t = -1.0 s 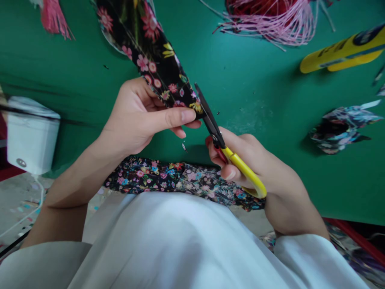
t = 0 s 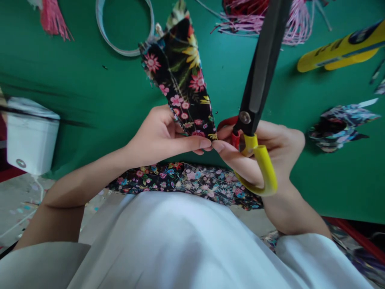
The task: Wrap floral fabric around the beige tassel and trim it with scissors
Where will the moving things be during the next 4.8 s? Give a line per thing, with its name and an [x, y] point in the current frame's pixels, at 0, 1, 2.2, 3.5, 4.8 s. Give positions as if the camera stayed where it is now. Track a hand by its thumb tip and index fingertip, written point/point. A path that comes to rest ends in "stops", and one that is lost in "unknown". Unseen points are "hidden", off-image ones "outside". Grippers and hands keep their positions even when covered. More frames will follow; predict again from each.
black floral fabric with beige tassel: [182, 82] [170, 83] [173, 87] [173, 87] [169, 82]
yellow-handled scissors: [248, 128] [227, 147] [226, 147] stops
left hand: [213, 145]/[205, 141] [188, 110]/[182, 111] [195, 125]/[188, 116] [194, 113]/[184, 120] [193, 106]/[182, 115]
right hand: [205, 148]/[219, 143] [230, 188]/[209, 155] [233, 183]/[212, 157] [241, 181]/[215, 161] [235, 181]/[216, 159]

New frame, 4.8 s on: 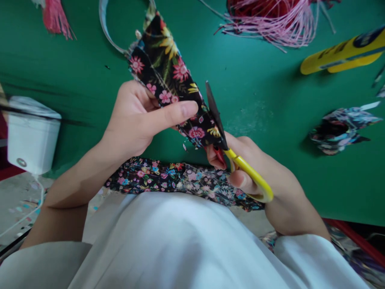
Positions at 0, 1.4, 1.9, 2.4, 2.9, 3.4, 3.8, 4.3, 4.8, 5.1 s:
black floral fabric with beige tassel: [173, 83] [176, 85] [174, 84] [172, 84] [172, 82] [172, 82] [178, 88] [183, 99] [183, 101] [184, 102]
left hand: [197, 107]/[186, 117] [200, 109]/[187, 115] [195, 105]/[183, 117] [196, 112]/[189, 113] [196, 104]/[189, 116] [194, 122]/[183, 115] [192, 114]/[194, 111] [200, 120]/[207, 120] [200, 121]/[204, 119] [200, 123]/[203, 122]
right hand: [238, 184]/[218, 160] [261, 190]/[219, 161] [244, 183]/[217, 161] [234, 180]/[218, 162] [231, 181]/[218, 163] [252, 189]/[222, 162] [256, 196]/[221, 163] [238, 194]/[212, 159] [241, 195]/[215, 160] [242, 191]/[213, 161]

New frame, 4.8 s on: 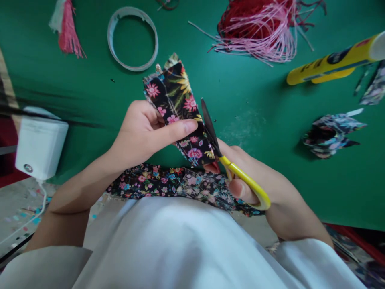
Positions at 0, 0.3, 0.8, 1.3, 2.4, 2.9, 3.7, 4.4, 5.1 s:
left hand: [197, 128]/[200, 127] [196, 130]/[199, 129] [196, 128]/[194, 133] [200, 126]/[195, 133] [200, 126]/[195, 133] [199, 128]/[190, 132] [197, 124]/[195, 132] [198, 121]/[193, 129] [192, 118]/[192, 124]
right hand: [235, 196]/[212, 165] [235, 191]/[211, 166] [236, 190]/[211, 167] [236, 189]/[210, 167] [229, 187]/[215, 168] [240, 190]/[214, 165] [237, 191]/[216, 166] [236, 190]/[213, 165] [242, 193]/[211, 166]

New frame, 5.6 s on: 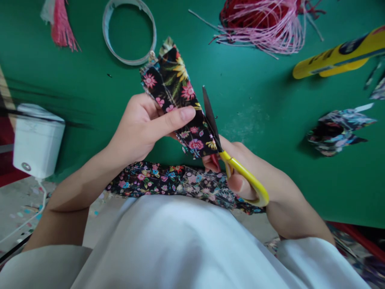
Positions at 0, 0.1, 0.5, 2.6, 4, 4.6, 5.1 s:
black floral fabric with beige tassel: [179, 98] [179, 98] [179, 98] [195, 126] [207, 147] stops
yellow-handled scissors: [221, 152] [222, 152] [220, 150] hidden [277, 134] [274, 133] [273, 133]
left hand: [194, 111]/[190, 126] [194, 108]/[190, 125] [195, 108]/[181, 126] [204, 131]/[209, 127] [217, 159]/[212, 160] [217, 158]/[213, 161] [220, 169]/[211, 163]

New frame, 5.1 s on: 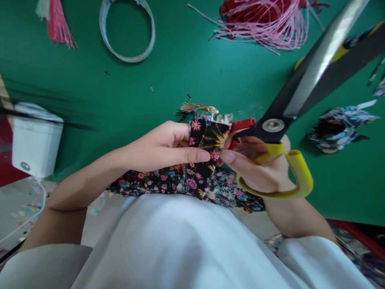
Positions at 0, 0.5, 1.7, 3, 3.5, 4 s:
black floral fabric with beige tassel: [208, 148] [207, 146] [183, 106] [188, 117] stops
yellow-handled scissors: [274, 131] [270, 129] [229, 140] hidden hidden [224, 154]
left hand: [220, 168]/[211, 161] [220, 168]/[210, 160] [195, 116]/[195, 103] [199, 123]/[204, 112] [201, 128]/[200, 117] [198, 126]/[201, 115]
right hand: [211, 154]/[217, 153] [210, 156]/[221, 155] [227, 178]/[213, 151] unknown

